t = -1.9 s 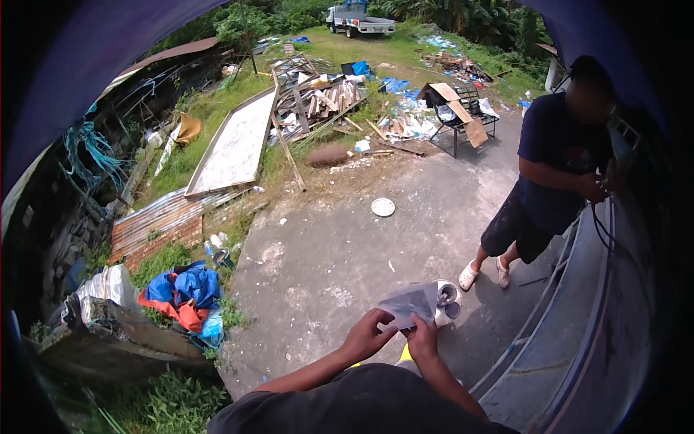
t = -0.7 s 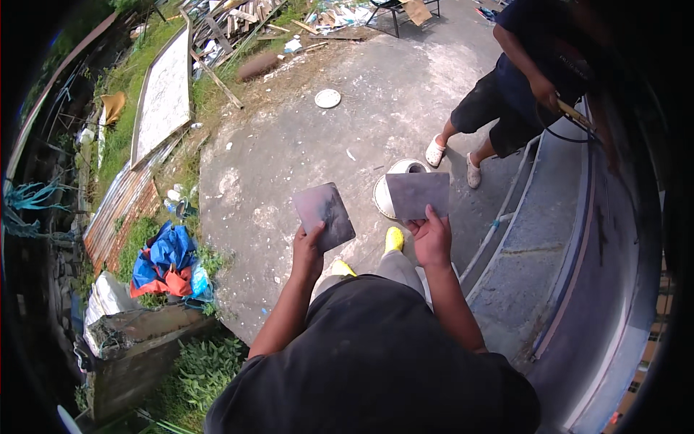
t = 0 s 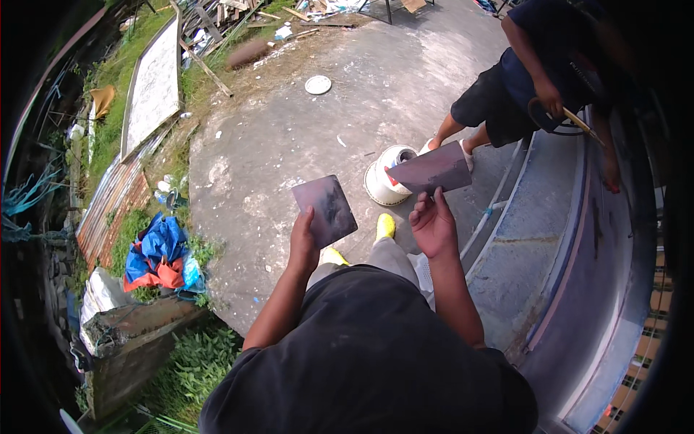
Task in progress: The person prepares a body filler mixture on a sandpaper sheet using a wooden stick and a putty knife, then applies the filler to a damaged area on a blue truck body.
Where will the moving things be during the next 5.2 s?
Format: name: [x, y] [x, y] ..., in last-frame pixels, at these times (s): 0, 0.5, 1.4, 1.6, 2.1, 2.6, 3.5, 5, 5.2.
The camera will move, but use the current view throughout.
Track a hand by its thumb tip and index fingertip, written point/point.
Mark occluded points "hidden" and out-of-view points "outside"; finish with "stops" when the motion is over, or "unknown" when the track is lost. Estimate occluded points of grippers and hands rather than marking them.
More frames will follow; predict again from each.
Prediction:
dark-stained metal putty spreader: [324, 210] [308, 215] [355, 228] [365, 230] [342, 179] [373, 159] [323, 199] [275, 262] [281, 275]
pink-stained rectangular sheet: [432, 170] [389, 196] [376, 197] [371, 200] [334, 164] [369, 147] [316, 186] [253, 240] [266, 247]
white lidded bucket: [386, 179] [386, 179] [386, 179] [386, 179] [386, 179] [386, 179] [361, 185] [310, 235] [310, 235]
open metal filler can: [406, 158] [406, 158] [406, 158] [406, 158] [406, 158] [406, 158] [357, 189] hidden hidden
left hand: [308, 207]/[320, 203] [290, 204]/[298, 200] [340, 238]/[343, 223] [349, 220]/[359, 226] [333, 178]/[341, 178] [364, 156]/[368, 158] [314, 199]/[319, 199] [268, 275]/[274, 262] [278, 291]/[283, 272]
right hand: [442, 190]/[430, 192] [409, 211]/[403, 228] [387, 214]/[377, 212] [389, 215]/[376, 216] [422, 212]/[415, 219] [431, 173]/[426, 182] [386, 191]/[381, 198] [288, 252]/[285, 248] [288, 264]/[286, 258]

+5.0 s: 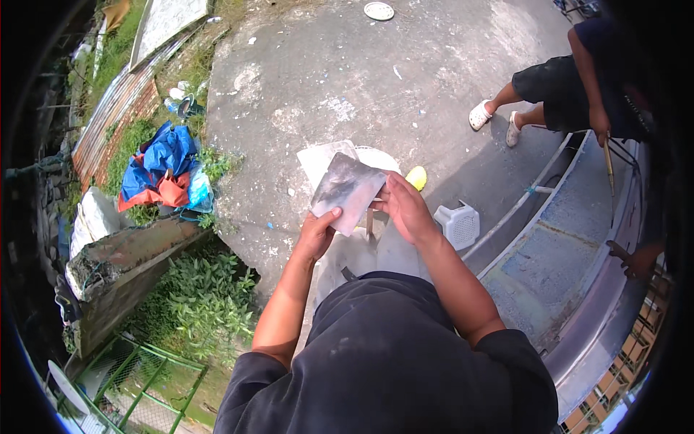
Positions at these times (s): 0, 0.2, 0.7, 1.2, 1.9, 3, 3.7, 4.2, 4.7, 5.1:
dark-stained metal putty spreader: [347, 192] [368, 214] [377, 247] [354, 231] [353, 253] hidden hidden hidden hidden hidden
pink-stained rectangular sheet: [321, 159] [356, 172] [367, 207] [428, 194] [355, 212] hidden hidden hidden hidden hidden
wooden mixing stick: [370, 222] hidden hidden hidden hidden [381, 203] [368, 202] [357, 196] [347, 193] [359, 188]
left hand: [338, 208]/[340, 191] [359, 233]/[361, 208] [370, 242]/[372, 230] [335, 227]/[348, 213] [341, 247]/[342, 255] [364, 221]/[362, 223] [362, 224]/[361, 224] [355, 224]/[353, 225] [350, 226]/[349, 226] [360, 225]/[358, 228]
right hand: [385, 184]/[372, 177] [393, 202]/[386, 193] [399, 228]/[391, 224] [464, 195]/[447, 190] [408, 214]/[393, 205] [387, 202]/[389, 202] [377, 205]/[378, 190] [386, 210]/[380, 195] [377, 209]/[374, 207] [380, 196]/[379, 198]

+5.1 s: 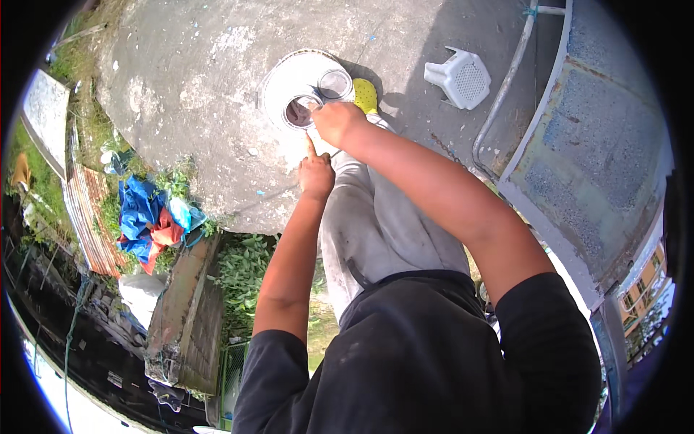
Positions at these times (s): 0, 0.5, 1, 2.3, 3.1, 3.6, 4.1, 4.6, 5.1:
dark-stained metal putty spreader: hidden hidden hidden hidden hidden hidden hidden [343, 159] [308, 173]
wooden mixing stick: [309, 105] [315, 110] [310, 105] [322, 117] [335, 111] [329, 123] [331, 130] [366, 140] [412, 171]
left hand: [327, 160]/[329, 162] [338, 155]/[340, 152] [337, 148]/[337, 146] [339, 153]/[339, 149] [342, 156]/[343, 152] [338, 161]/[341, 160] [334, 159]/[337, 155] [330, 181]/[330, 175] [289, 172]/[295, 167]
right hand: [321, 122]/[324, 121] [333, 120]/[327, 109] [329, 119]/[329, 113] [335, 125]/[335, 121] [342, 112]/[345, 116] [330, 119]/[327, 124] [337, 127]/[327, 127] [370, 137]/[359, 132] [441, 180]/[417, 159]

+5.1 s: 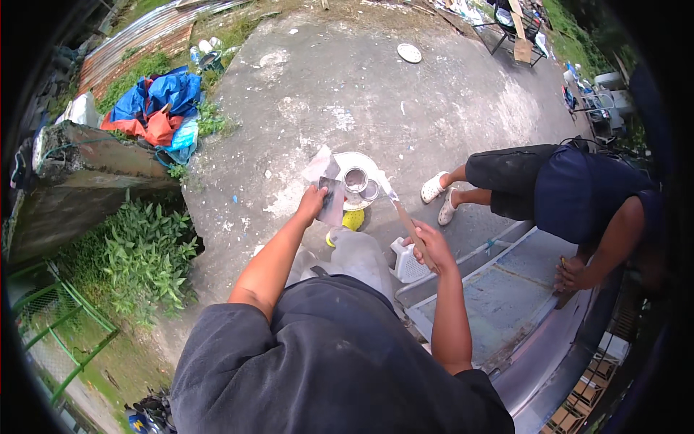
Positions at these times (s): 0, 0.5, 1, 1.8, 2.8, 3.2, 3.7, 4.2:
dark-stained metal putty spreader: [331, 201] [391, 166] [330, 197] [316, 221] [341, 241] [331, 258] [325, 259] [325, 255]
pink-stained rectangular sheet: [320, 166] [382, 120] [319, 140] [301, 161] [313, 167] [312, 180] [305, 180] [307, 184]
wooden mixing stick: [408, 222] [431, 244] [399, 245] [395, 260] [381, 239] [380, 270] [408, 282] [422, 291]
left hand: [328, 188]/[327, 192] [379, 147]/[384, 153] [314, 173]/[322, 175] [296, 199]/[311, 192] [309, 211]/[331, 209] [304, 226]/[320, 228] [299, 227]/[323, 219] [300, 225]/[327, 218]
right hand: [420, 230]/[411, 222] [457, 273]/[446, 255] [440, 289]/[431, 263] [458, 307]/[434, 288] [403, 290]/[402, 260] [412, 301]/[414, 279] [442, 316]/[447, 295] [478, 334]/[486, 310]

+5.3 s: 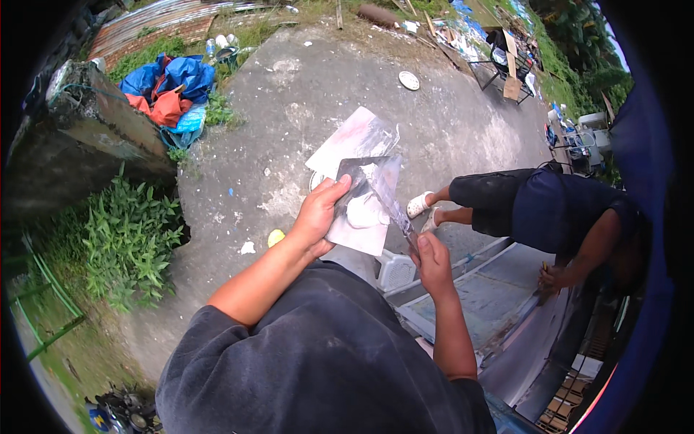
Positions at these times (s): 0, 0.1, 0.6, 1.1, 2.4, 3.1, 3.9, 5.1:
dark-stained metal putty spreader: [362, 204] [358, 206] [352, 206] [350, 195] [363, 200] [344, 184] [353, 193] [344, 215]
pink-stained rectangular sheet: [352, 140] [346, 135] [341, 137] [336, 134] [354, 138] [337, 129] [350, 137] hidden
wooden mixing stick: [396, 212] [395, 219] [414, 241] [452, 235] [402, 205] [428, 219] [411, 233] [363, 184]
left hand: [348, 176]/[361, 176] [342, 176]/[356, 174] [335, 177]/[349, 173] [335, 169]/[350, 168] [347, 171]/[365, 169] [330, 163]/[345, 159] [341, 168]/[355, 167] [336, 211]/[332, 211]
right hand: [420, 236]/[416, 253] [423, 241]/[421, 258] [449, 259]/[450, 269] [493, 261]/[496, 272] [423, 248]/[424, 242] [438, 262]/[434, 256] [438, 269]/[432, 261] [367, 193]/[364, 193]

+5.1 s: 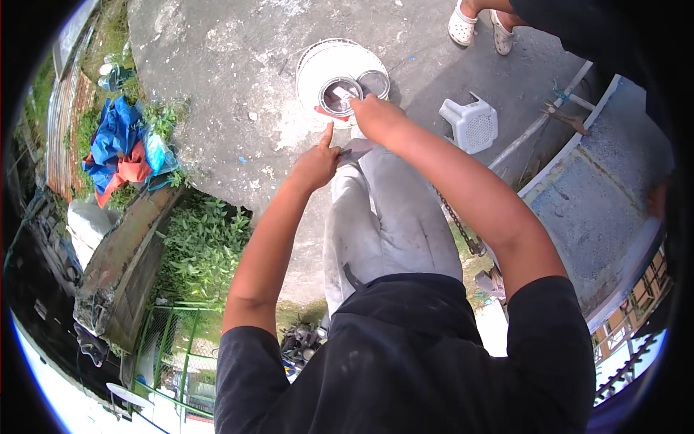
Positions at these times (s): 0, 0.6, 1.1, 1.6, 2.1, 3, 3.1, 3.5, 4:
dark-stained metal putty spreader: [354, 153] [356, 142] [361, 139] [362, 137] [363, 136] [353, 159] [337, 165] [313, 176] [333, 394]
pink-stained rectangular sheet: hidden hidden hidden hidden hidden hidden [327, 210] [261, 126] outside
wooden mixing stick: [349, 98] [344, 98] [349, 100] [354, 91] [353, 91] [386, 118] [394, 123] [452, 287] outside
left hand: [339, 160]/[335, 158] [342, 155]/[340, 155] [348, 152]/[348, 153] [351, 151]/[348, 153] [350, 152]/[350, 151] [341, 177]/[337, 171] [328, 181]/[324, 178] [283, 168]/[294, 168] [268, 402]/[295, 377]
right hand: [363, 112]/[360, 110] [360, 115]/[359, 117] [368, 113]/[368, 114] [374, 105]/[373, 102] [367, 94]/[369, 94] [420, 130]/[412, 128] [436, 138]/[426, 132] [518, 342]/[519, 306] outside

